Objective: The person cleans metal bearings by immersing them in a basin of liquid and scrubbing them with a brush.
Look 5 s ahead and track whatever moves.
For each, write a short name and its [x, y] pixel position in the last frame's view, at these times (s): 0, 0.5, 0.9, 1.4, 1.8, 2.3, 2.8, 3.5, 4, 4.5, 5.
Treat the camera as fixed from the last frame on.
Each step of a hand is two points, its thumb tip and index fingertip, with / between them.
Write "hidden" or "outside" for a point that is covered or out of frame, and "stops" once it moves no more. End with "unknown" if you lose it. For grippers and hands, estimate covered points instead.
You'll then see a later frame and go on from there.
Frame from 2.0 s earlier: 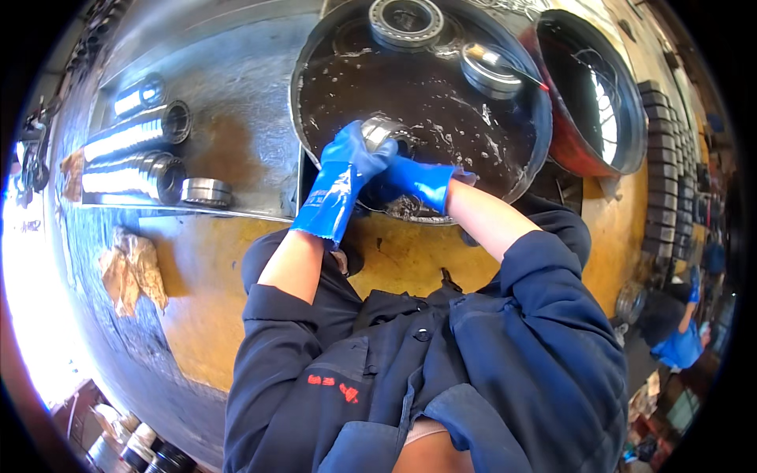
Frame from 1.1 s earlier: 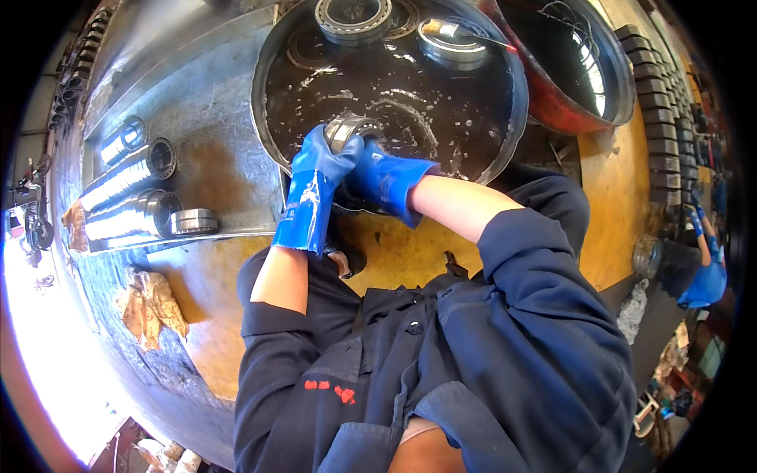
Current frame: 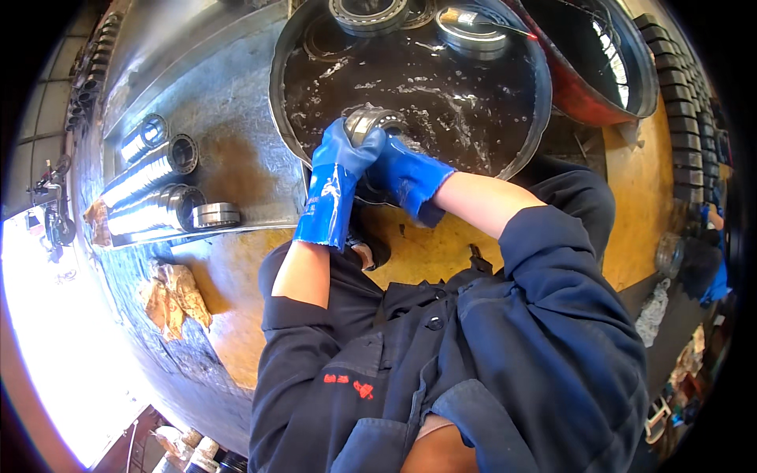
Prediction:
steel roller bearing: [373, 129] [380, 125] [383, 125] [377, 125] [385, 122] [388, 151] [365, 127] [381, 143] [369, 147] [385, 139] [370, 133]
left hand: [380, 133]/[351, 121] [387, 130]/[353, 118] [389, 130]/[357, 121] [387, 131]/[351, 120] [393, 127]/[357, 117] [393, 105]/[375, 118] [377, 137]/[343, 136] [368, 135]/[368, 127] [360, 141]/[365, 127] [376, 160]/[332, 127] [355, 146]/[326, 126]
right hand: [348, 155]/[339, 146] [361, 158]/[351, 144] [375, 166]/[367, 160] [374, 168]/[363, 162] [378, 161]/[369, 159] [406, 166]/[406, 165] [426, 167]/[414, 153] [413, 158]/[406, 161] [392, 137]/[388, 148] [434, 123]/[420, 129] [374, 140]/[406, 123]

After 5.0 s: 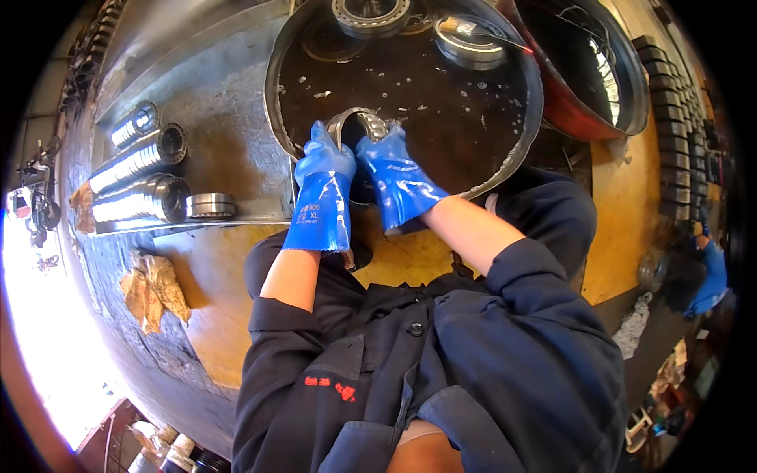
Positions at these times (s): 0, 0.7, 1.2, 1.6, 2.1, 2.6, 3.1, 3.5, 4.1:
steel roller bearing: [357, 135] [360, 135] [365, 138] [377, 127] [359, 135] [359, 134] [361, 137] [381, 139] [370, 144]
left hand: [342, 147]/[315, 126] [344, 139]/[321, 127] [345, 138]/[321, 126] [361, 132]/[337, 116] [344, 139]/[320, 125] [346, 135]/[322, 121] stops
right hand: [361, 142]/[393, 127] [358, 132]/[372, 116] [369, 151]/[393, 118] [375, 141]/[383, 108] [360, 148]/[361, 119] [360, 139]/[367, 110] [356, 131]/[357, 110] [356, 127]/[356, 123] [353, 128]/[349, 124]

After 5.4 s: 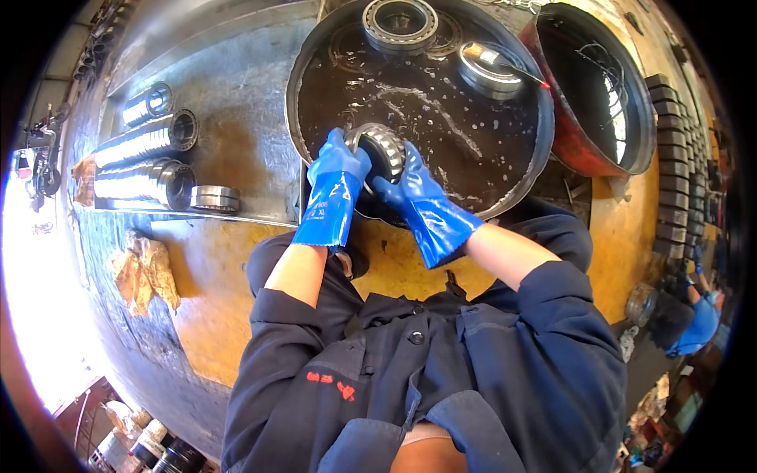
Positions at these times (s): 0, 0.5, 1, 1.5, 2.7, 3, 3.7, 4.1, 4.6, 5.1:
steel roller bearing: [375, 156] [376, 156] [383, 152] [379, 152] [377, 160] [373, 162] [368, 161] [372, 160] [376, 141] [392, 142]
paintbrush with red-tipped handle: [503, 63] [503, 63] [503, 63] [503, 63] [503, 63] [503, 63] [503, 63] [503, 63] [503, 63] [530, 66]
left hand: [357, 149]/[336, 134] [358, 149]/[337, 132] [365, 147]/[343, 129] [362, 147]/[340, 130] [358, 145]/[336, 129] [355, 146]/[337, 130] [351, 113]/[362, 134] [352, 118]/[370, 136] [396, 159]/[343, 127] [396, 164]/[369, 128]
right hand: [379, 178]/[404, 144] [376, 175]/[394, 146] [381, 172]/[403, 137] [381, 168]/[403, 137] [403, 192]/[414, 178] [411, 188]/[414, 177] [381, 181]/[378, 168] [390, 195]/[384, 181] [435, 134]/[430, 136] [531, 87]/[534, 78]

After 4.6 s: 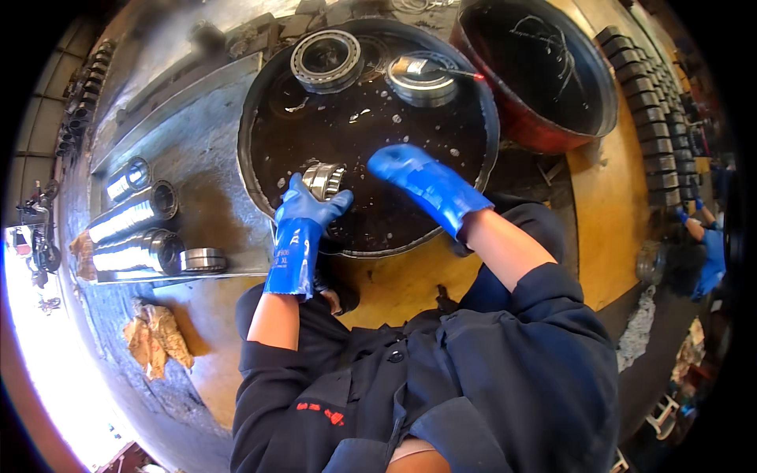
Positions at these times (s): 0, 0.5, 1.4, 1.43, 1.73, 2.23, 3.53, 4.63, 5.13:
steel roller bearing: [323, 183] [338, 181] [331, 195] [335, 191] [333, 194] [324, 198] [332, 195] [321, 200] [303, 201]
paintbrush with red-tipped handle: [434, 69] [437, 72] [400, 167] [407, 166] [375, 151] [344, 170] [355, 142] [356, 153] [380, 163]
left hand: [344, 197]/[292, 178] [346, 200]/[315, 173] [329, 218]/[309, 184] [331, 217]/[311, 182] [324, 222]/[307, 186] [324, 222]/[306, 188] [333, 212]/[315, 180] [322, 222]/[303, 192] [349, 195]/[341, 172]
right hand: [372, 163]/[373, 165] [461, 86]/[464, 75] [403, 165]/[403, 166] [406, 162]/[407, 164] [380, 122]/[384, 135] [340, 169]/[349, 176] [356, 138]/[351, 154] [363, 149]/[360, 167] [376, 162]/[374, 169]

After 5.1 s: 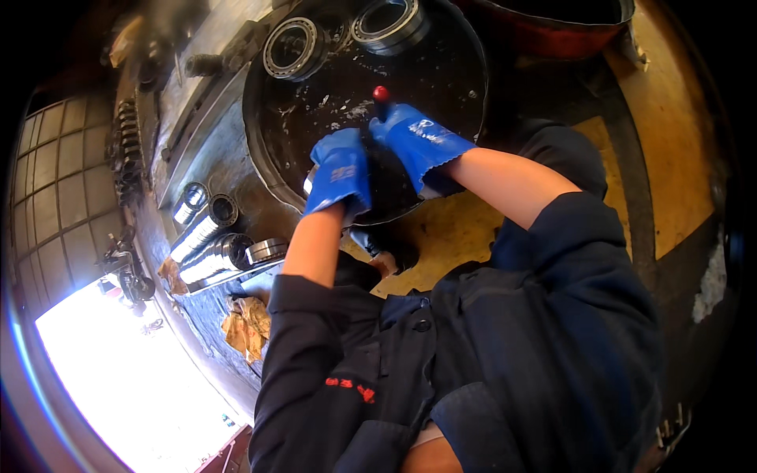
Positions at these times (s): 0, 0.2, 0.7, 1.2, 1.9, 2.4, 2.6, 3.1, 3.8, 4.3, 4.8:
steel roller bearing: [322, 180] [321, 177] [326, 174] [327, 169] [338, 161] [347, 163] [362, 150] [382, 156] [376, 140] stops
paintbrush with red-tipped handle: [378, 122] [368, 104] [353, 120] [399, 81] [414, 58] [426, 42] [430, 36] stops
left hand: [363, 161]/[352, 140] [369, 157]/[358, 142] [334, 195]/[311, 167] [324, 168]/[314, 168] [313, 163]/[329, 155] [297, 168]/[316, 156] [296, 161]/[320, 147] [315, 167]/[335, 153] [336, 138]/[357, 126] [332, 137]/[361, 129] [329, 141]/[359, 132]
right hand: [369, 124]/[374, 129] [358, 108]/[363, 114] [356, 125]/[363, 139] [385, 49]/[395, 56] [326, 197]/[331, 184] [337, 205]/[349, 195] [345, 199]/[359, 186] [364, 213]/[375, 198] [376, 186]/[385, 167] [378, 180]/[386, 162] [373, 184]/[380, 167]

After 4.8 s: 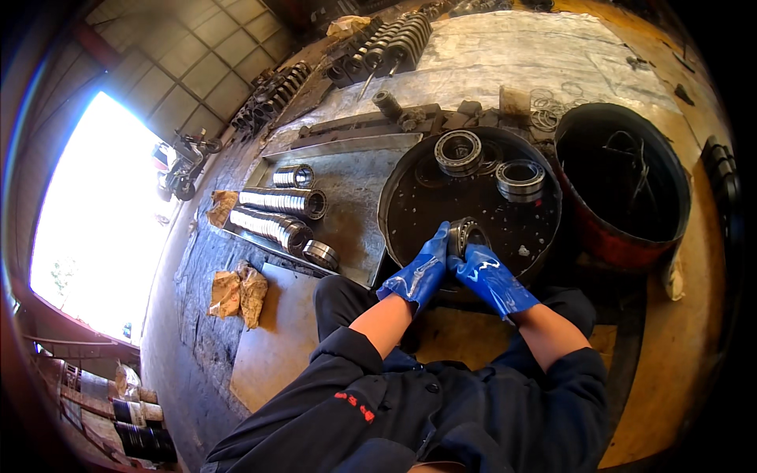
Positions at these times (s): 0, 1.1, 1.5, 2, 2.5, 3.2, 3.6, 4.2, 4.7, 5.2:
steel roller bearing: [467, 239] [472, 238] [470, 238] [468, 238] [470, 239] [465, 238] [444, 237] [313, 230] [352, 246] [330, 231]
left hand: [443, 221]/[461, 231] [448, 222]/[464, 230] [446, 223]/[460, 230] [444, 221]/[460, 229] [447, 223]/[462, 231] [445, 224]/[462, 231] [456, 229]/[474, 238] [321, 223]/[337, 221] [358, 241]/[372, 239] [314, 239]/[320, 246]
right hand: [452, 259]/[461, 255] [455, 261]/[466, 262] [454, 261]/[462, 261] [452, 260]/[463, 262] [456, 262]/[464, 263] [452, 262]/[460, 265] [443, 250]/[456, 254] [327, 229]/[344, 232] [365, 248]/[378, 249] [375, 227]/[378, 231]

